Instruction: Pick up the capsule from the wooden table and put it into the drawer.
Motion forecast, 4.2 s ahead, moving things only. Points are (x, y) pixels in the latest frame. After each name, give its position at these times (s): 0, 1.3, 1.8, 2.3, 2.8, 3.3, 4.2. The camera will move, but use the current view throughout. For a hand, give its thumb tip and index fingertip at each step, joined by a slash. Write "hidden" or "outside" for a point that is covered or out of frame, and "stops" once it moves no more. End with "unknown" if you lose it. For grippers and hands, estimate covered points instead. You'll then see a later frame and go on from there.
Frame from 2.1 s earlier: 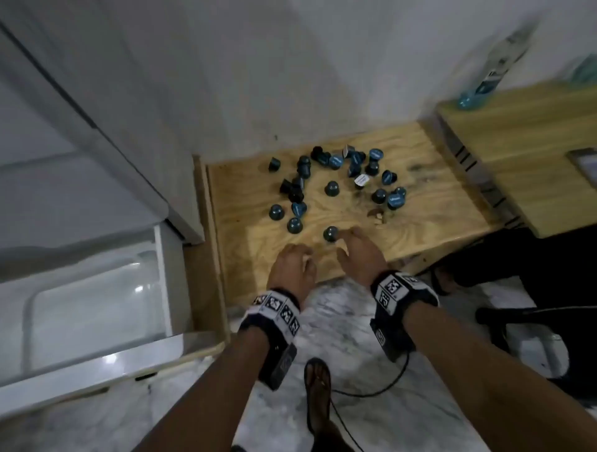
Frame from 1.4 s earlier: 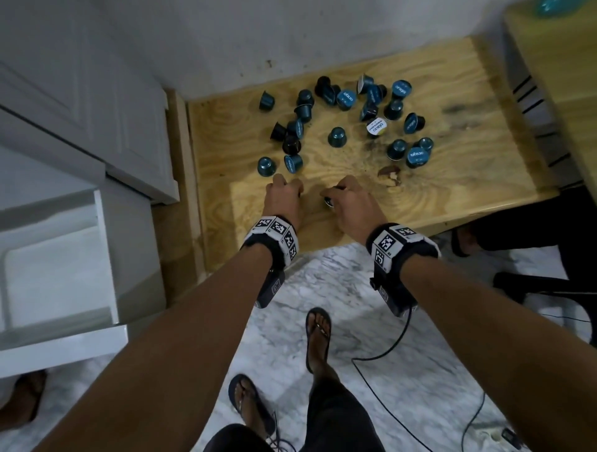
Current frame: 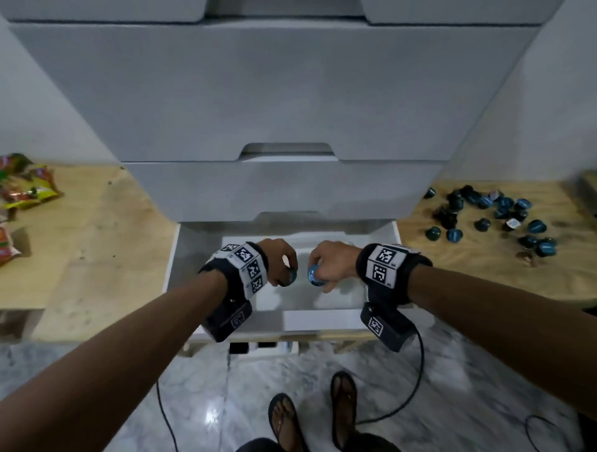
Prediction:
blue coffee capsule: (290, 276) (261, 311) stops
blue coffee capsule: (315, 275) (287, 307) (279, 309) stops
blue coffee capsule: (454, 235) (454, 235) (454, 235) (454, 235) (454, 235) (475, 241) (526, 254)
left hand: (289, 277)/(295, 273) (252, 312)/(252, 305) (254, 310)/(254, 302) (334, 285)/(330, 271) (523, 264)/(509, 260) (469, 244)/(473, 237) (538, 252)/(532, 245)
right hand: (319, 274)/(313, 276) (297, 307)/(303, 306) (297, 307)/(295, 308) (360, 284)/(351, 278) (538, 261)/(529, 264) (547, 257)/(547, 247) (549, 246)/(543, 232)

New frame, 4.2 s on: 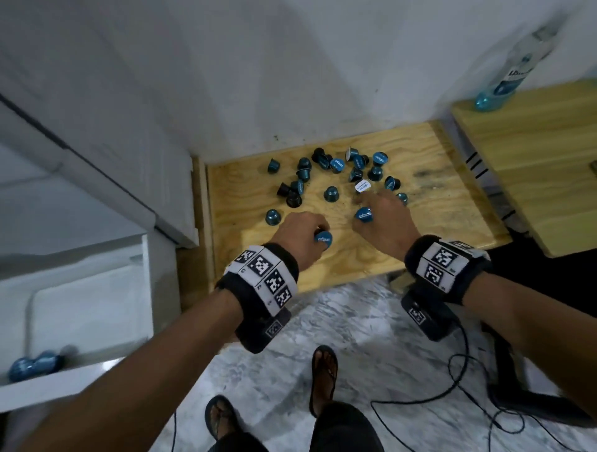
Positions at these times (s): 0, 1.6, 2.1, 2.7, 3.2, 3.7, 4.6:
blue coffee capsule: (323, 239) (78, 348) (74, 351) (69, 355) stops
blue coffee capsule: (364, 215) (92, 343) (98, 347) (93, 349) stops
dark capsule with white lid: (272, 217) (272, 217) (272, 217) (272, 217) (272, 217) (267, 221) (250, 236)
dark capsule with white lid: (331, 194) (331, 194) (331, 194) (331, 194) (331, 194) (321, 196) (289, 201)
left hand: (324, 238)/(327, 226) (60, 348)/(72, 341) unknown
right hand: (353, 221)/(354, 203) (95, 340)/(100, 335) (94, 333)/(108, 327) (80, 336)/(95, 332) (197, 280)/(204, 270) (334, 205)/(327, 192) (285, 217)/(271, 200)

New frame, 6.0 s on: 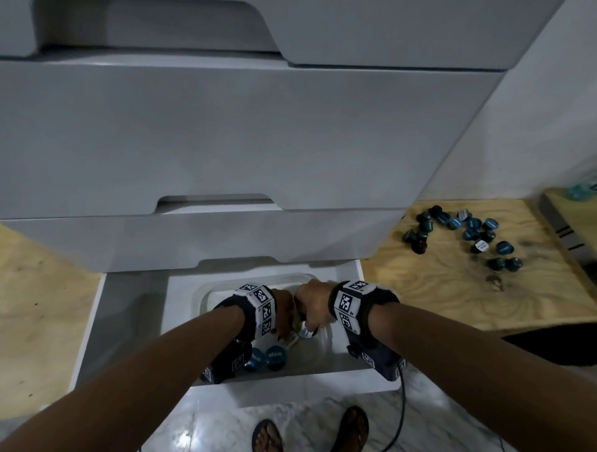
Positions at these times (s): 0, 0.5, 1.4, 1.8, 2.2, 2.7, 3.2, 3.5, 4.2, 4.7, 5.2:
dark capsule with white lid: (290, 338) (290, 344) (292, 355) stops
dark capsule with white lid: (307, 330) (310, 332) (312, 350) stops
dark capsule with white lid: (495, 264) (495, 264) (495, 264) (495, 264) (495, 264) (495, 264) (503, 266) (529, 261) (337, 330) (262, 338) (216, 343)
blue coffee capsule: (513, 264) (513, 264) (513, 264) (513, 264) (513, 264) (513, 264) (518, 265) (541, 257) (378, 313) (259, 314) (247, 330)
left hand: (290, 335)/(284, 328) (284, 341)/(281, 337) (285, 347)/(280, 341) (286, 333)/(287, 321) (415, 315)/(408, 304) (529, 279)/(524, 269) (504, 269)/(501, 258) (541, 268)/(536, 255) (354, 352)/(344, 326) (231, 321)/(227, 316) (219, 347)/(214, 330)
right hand: (311, 327)/(311, 316) (306, 325)/(317, 322) (311, 329)/(310, 325) (318, 328)/(311, 322) (433, 293)/(418, 287) (533, 270)/(519, 260) (527, 269)/(512, 259) (547, 261)/(531, 253) (377, 328)/(361, 315) (263, 320)/(257, 314) (249, 331)/(257, 328)

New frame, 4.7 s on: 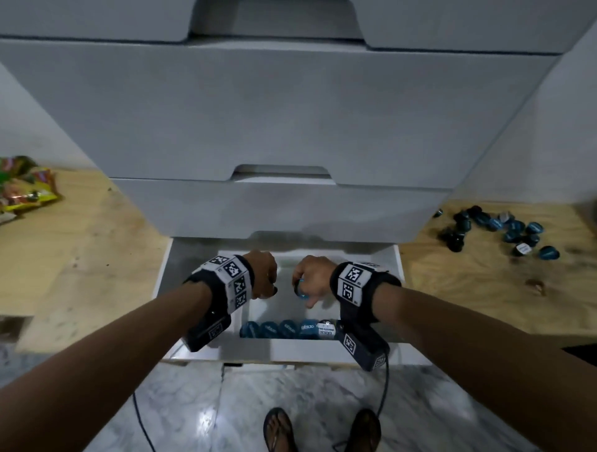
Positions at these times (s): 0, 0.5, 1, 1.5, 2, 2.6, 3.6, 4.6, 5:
dark capsule with white lid: (306, 306) (257, 311) (253, 314) stops
blue coffee capsule: (300, 288) (287, 302) (276, 309) (273, 315) stops
dark capsule with white lid: (522, 249) (522, 249) (522, 249) (522, 249) (522, 249) (522, 249) (577, 257) (299, 288) (295, 302)
blue coffee capsule: (548, 253) (548, 253) (548, 253) (548, 253) (548, 253) (548, 253) (583, 250) (328, 294) (321, 301)
left hand: (276, 290)/(271, 286) (260, 316)/(256, 301) (250, 315)/(250, 304) (252, 307)/(256, 297) (335, 293)/(337, 273) (545, 273)/(530, 270) (591, 263)/(589, 256) (298, 291)/(300, 284) (294, 306)/(294, 298)
right hand: (305, 293)/(298, 288) (289, 304)/(296, 302) (286, 303)/(288, 301) (283, 309)/(284, 305) (363, 297)/(353, 286) (560, 268)/(557, 272) (590, 252)/(576, 243) (328, 293)/(330, 292) (318, 299)/(322, 293)

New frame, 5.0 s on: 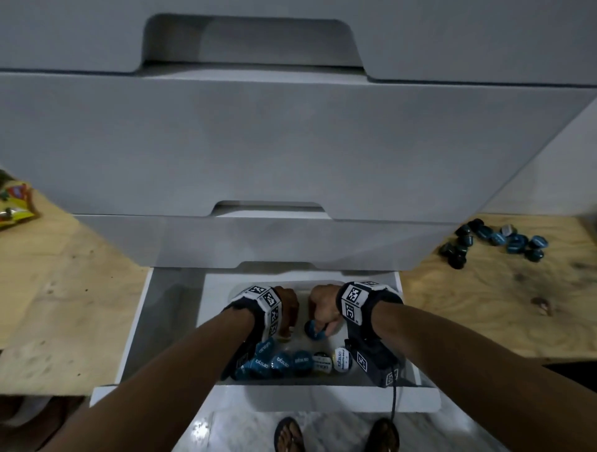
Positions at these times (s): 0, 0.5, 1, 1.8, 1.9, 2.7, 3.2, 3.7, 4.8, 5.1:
dark capsule with white lid: (287, 331) (283, 341) stops
blue coffee capsule: (315, 330) (301, 339) stops
blue coffee capsule: (446, 250) (446, 250) (446, 250) (446, 250) (449, 250) (479, 261) (503, 331) (315, 315) (320, 335) (321, 342)
blue coffee capsule: (475, 251) (475, 251) (475, 251) (475, 251) (475, 251) (511, 255) (534, 314) (347, 321) (340, 332) (341, 339)
left hand: (286, 336)/(287, 326) (282, 346)/(281, 333) (301, 332)/(302, 315) (478, 253)/(476, 251) (465, 252)/(462, 238) (514, 264)/(499, 251) (562, 343)/(540, 325) (323, 316)/(321, 303) (314, 335)/(308, 323) (316, 340)/(310, 327)
right hand: (313, 329)/(317, 319) (310, 336)/(310, 332) (338, 341)/(337, 327) (504, 250)/(494, 245) (489, 249)/(479, 243) (507, 258)/(505, 247) (533, 317)/(526, 302) (351, 320)/(344, 309) (342, 318)/(337, 311) (347, 329)/(344, 321)

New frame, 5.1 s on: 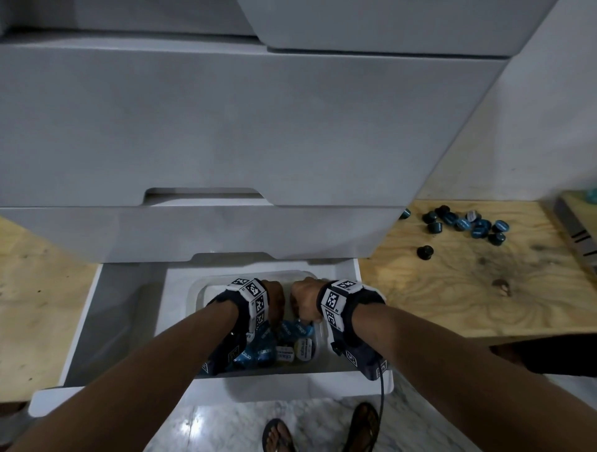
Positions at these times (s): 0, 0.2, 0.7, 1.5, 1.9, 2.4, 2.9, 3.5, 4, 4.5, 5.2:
dark coffee capsule: (424, 252) (424, 252) (424, 252) (435, 255) (442, 257) (501, 297) (222, 319) (213, 313) (210, 316) (211, 322) hidden
dark capsule with white lid: (435, 227) (435, 227) (435, 227) (432, 227) (456, 229) (396, 262) (284, 322) (237, 307) (231, 308) (223, 315) hidden
left hand: (279, 330)/(275, 318) (279, 331)/(275, 316) (409, 331)/(399, 310) (434, 261)/(426, 247) (448, 259)/(445, 251) (541, 309)/(524, 289) (231, 332)/(236, 326) (216, 308)/(211, 297) (209, 316)/(207, 304) (207, 311)/(210, 294) (284, 315)/(274, 297)
right hand: (308, 318)/(307, 311) (306, 318)/(306, 311) (412, 300)/(402, 292) (436, 230)/(430, 225) (456, 232)/(447, 230) (482, 269)/(475, 277) (279, 323)/(274, 314) (237, 308)/(247, 302) (234, 302)/(241, 296) (230, 308)/(235, 298) (299, 325)/(297, 309)

